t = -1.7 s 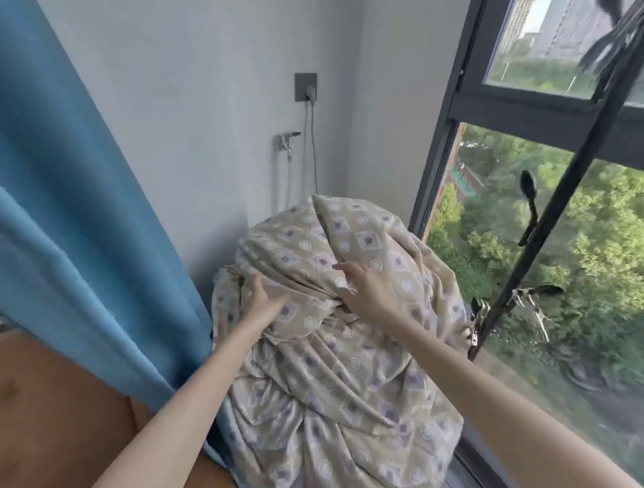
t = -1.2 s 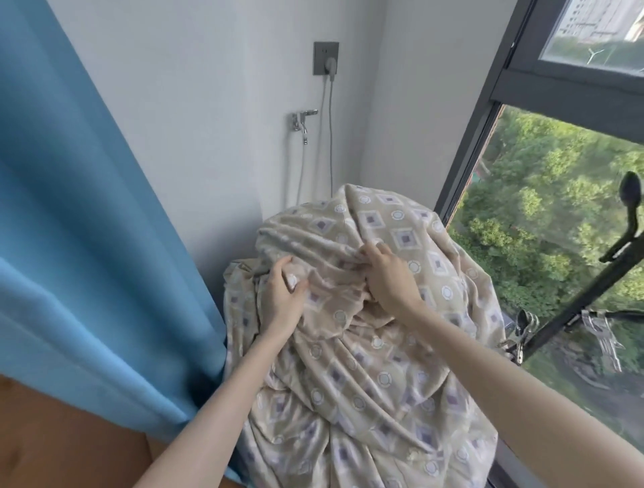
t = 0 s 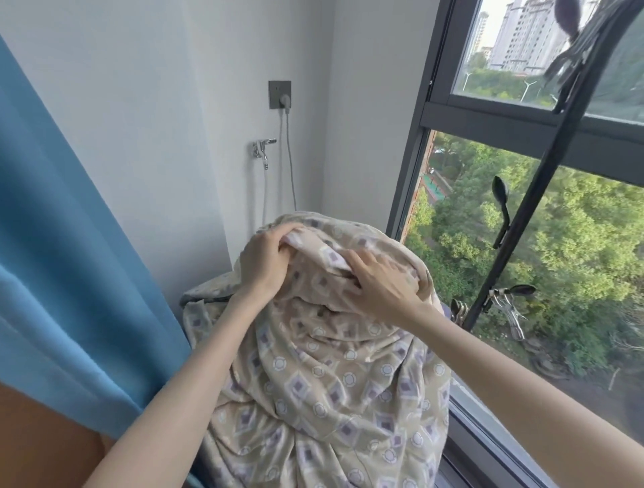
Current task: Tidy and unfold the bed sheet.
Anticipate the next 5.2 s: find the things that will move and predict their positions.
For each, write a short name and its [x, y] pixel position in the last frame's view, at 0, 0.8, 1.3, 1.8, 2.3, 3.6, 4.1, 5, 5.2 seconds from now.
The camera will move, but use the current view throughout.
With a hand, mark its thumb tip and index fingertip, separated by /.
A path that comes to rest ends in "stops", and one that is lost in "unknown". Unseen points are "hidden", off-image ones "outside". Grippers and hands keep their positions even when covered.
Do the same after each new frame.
beige diamond-patterned bed sheet: [327, 352] [322, 361] [321, 347] [343, 329] [364, 326] [372, 338] [350, 346] [353, 325] [338, 339]
left hand: [281, 243]/[300, 220] [313, 349]/[302, 304] [308, 306]/[295, 256] [314, 199]/[318, 196] [362, 185]/[345, 179] [366, 163]/[369, 146] [340, 187]/[351, 161] [333, 96]/[351, 79] [345, 145]/[361, 136]
right hand: [343, 285]/[340, 252] [336, 319]/[352, 281] [365, 259]/[358, 255] [456, 248]/[442, 195] [503, 199]/[480, 184] [430, 251]/[430, 204] [416, 223]/[415, 225] [433, 238]/[436, 209] [402, 206]/[418, 173]

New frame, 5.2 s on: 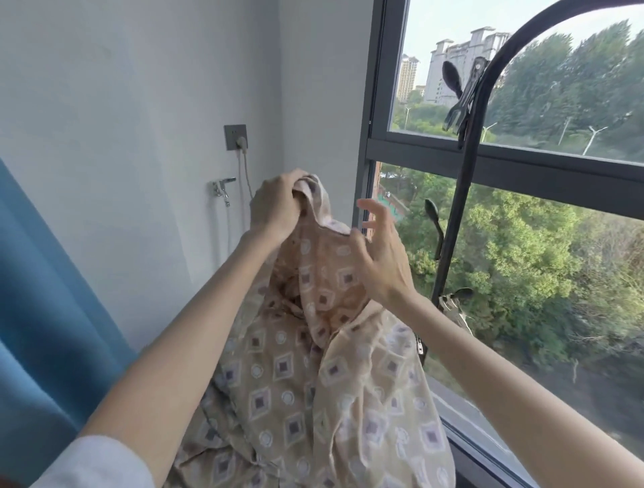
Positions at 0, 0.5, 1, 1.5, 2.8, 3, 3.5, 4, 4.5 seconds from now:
beige diamond-patterned bed sheet: [307, 357] [314, 383] [315, 387] [304, 412] [294, 415] [298, 416] [315, 377] [300, 395] [300, 399]
left hand: [297, 182]/[310, 174] [302, 291]/[290, 263] [268, 257]/[274, 254] [264, 309]/[249, 294] [231, 359]/[234, 361] [240, 321]/[239, 328] [277, 276]/[271, 252] [251, 325]/[224, 289] [239, 294]/[250, 291]
right hand: [348, 230]/[359, 202] [396, 235]/[381, 215] [357, 281]/[346, 227] [322, 296]/[309, 282] [306, 317]/[293, 326] [283, 332]/[287, 312] [347, 266]/[338, 259] [323, 281]/[336, 276] [310, 287]/[320, 271]

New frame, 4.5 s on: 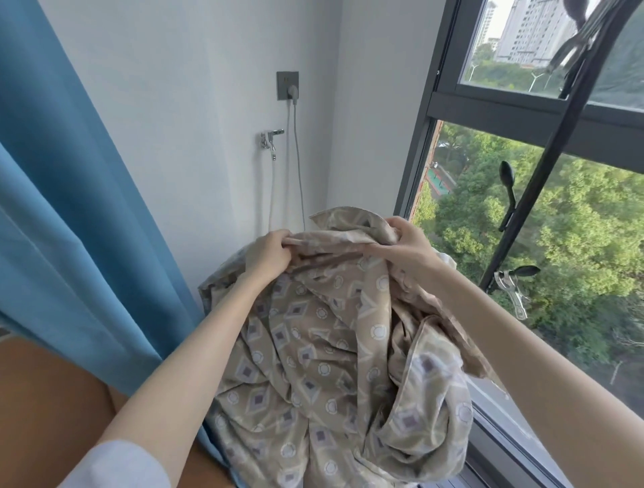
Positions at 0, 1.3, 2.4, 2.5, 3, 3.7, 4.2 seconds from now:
beige diamond-patterned bed sheet: [337, 352] [343, 354] [337, 355] [337, 354] [351, 331] [342, 335] [348, 314]
left hand: [285, 246]/[296, 245] [401, 266]/[393, 241] [405, 289]/[426, 259] [405, 253]/[421, 245] [342, 164]/[345, 152] [366, 172]/[375, 163] [367, 196]/[372, 126]
right hand: [359, 246]/[371, 231] [427, 233]/[426, 222] [439, 290]/[441, 292] [435, 287]/[438, 264] [498, 261]/[498, 232] [447, 224]/[450, 216] [474, 165]/[462, 181]

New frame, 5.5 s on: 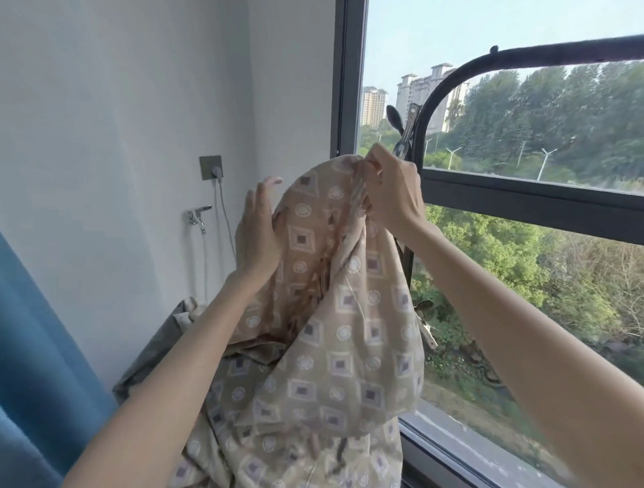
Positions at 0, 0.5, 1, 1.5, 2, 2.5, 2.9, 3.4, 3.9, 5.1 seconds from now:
beige diamond-patterned bed sheet: [307, 347] [298, 362] [305, 368] [305, 354] [301, 384] [298, 386] [293, 382] [294, 394] [303, 375] [294, 411]
left hand: [287, 204]/[281, 183] [345, 258]/[322, 282] [321, 294]/[311, 297] [322, 233]/[316, 236] [332, 296]/[319, 298] [279, 255]/[272, 257] [309, 249]/[294, 255] [298, 296]/[295, 296] [310, 252]/[306, 246] [321, 307]/[317, 310]
right hand: [371, 162]/[371, 176] [372, 180]/[370, 191] [427, 205]/[424, 215] [354, 251]/[360, 244] [378, 233]/[373, 239] [413, 256]/[410, 259] [333, 268]/[340, 268] [369, 261]/[359, 259] [380, 284]/[376, 267] [349, 285]/[341, 282]

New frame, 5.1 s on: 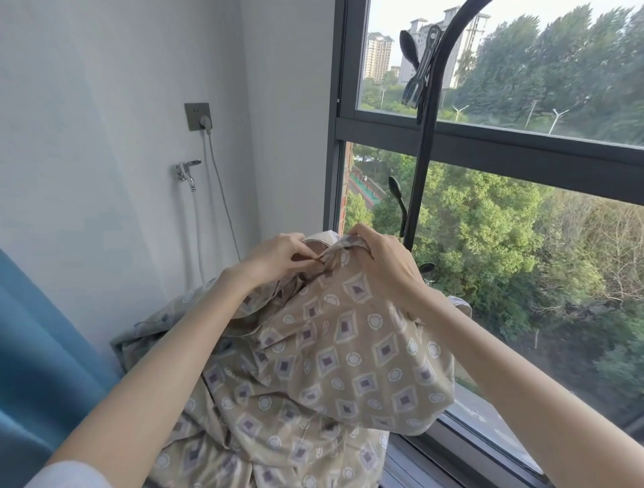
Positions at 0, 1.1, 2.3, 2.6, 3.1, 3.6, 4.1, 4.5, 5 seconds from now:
beige diamond-patterned bed sheet: [297, 367] [309, 336] [302, 348] [298, 351] [296, 358] [279, 350] [280, 371] [274, 370] [272, 383]
left hand: [325, 263]/[321, 267] [301, 181]/[303, 184] [271, 214]/[303, 203] [303, 239]/[313, 234] [275, 247]/[281, 250] [270, 178]/[273, 183] [241, 281]/[240, 285] [275, 250]/[281, 248] [249, 273]/[238, 288]
right hand: [358, 239]/[348, 237] [391, 231]/[382, 229] [333, 235]/[332, 238] [348, 222]/[336, 220] [354, 237]/[340, 228] [321, 229]/[312, 224] [372, 231]/[362, 249] [304, 266]/[308, 232] [339, 250]/[347, 266]

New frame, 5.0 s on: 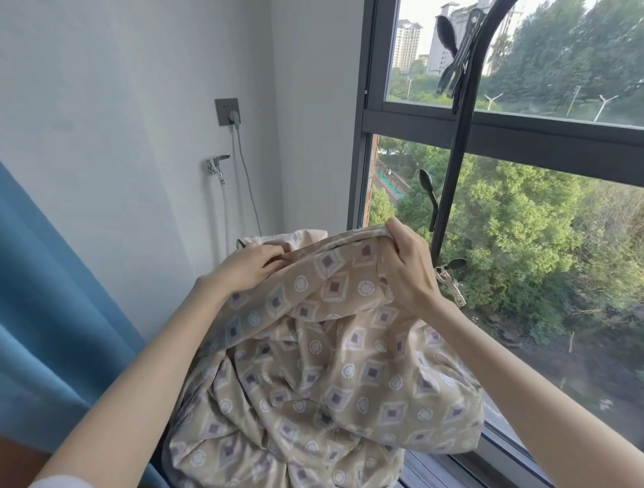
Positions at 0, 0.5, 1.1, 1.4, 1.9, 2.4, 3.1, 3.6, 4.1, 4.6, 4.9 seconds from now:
beige diamond-patterned bed sheet: [317, 362] [313, 344] [316, 365] [310, 364] [307, 367] [323, 353] [323, 334] [300, 344] [290, 367] [314, 393] [308, 407]
left hand: [292, 257]/[281, 271] [312, 176]/[313, 175] [271, 246]/[265, 244] [299, 233]/[295, 238] [286, 249]/[291, 244] [300, 266]/[294, 246] [298, 223]/[284, 232] [271, 232]/[275, 216] [306, 203]/[309, 194] [213, 282]/[225, 275] [221, 204]/[238, 200]
right hand: [387, 233]/[395, 249] [330, 251]/[336, 223] [376, 275]/[383, 292] [350, 292]/[350, 277] [349, 304]/[356, 313] [354, 281]/[363, 285] [348, 261]/[355, 265] [345, 239]/[348, 251] [325, 236]/[334, 242] [398, 232]/[388, 238] [345, 294]/[390, 231]

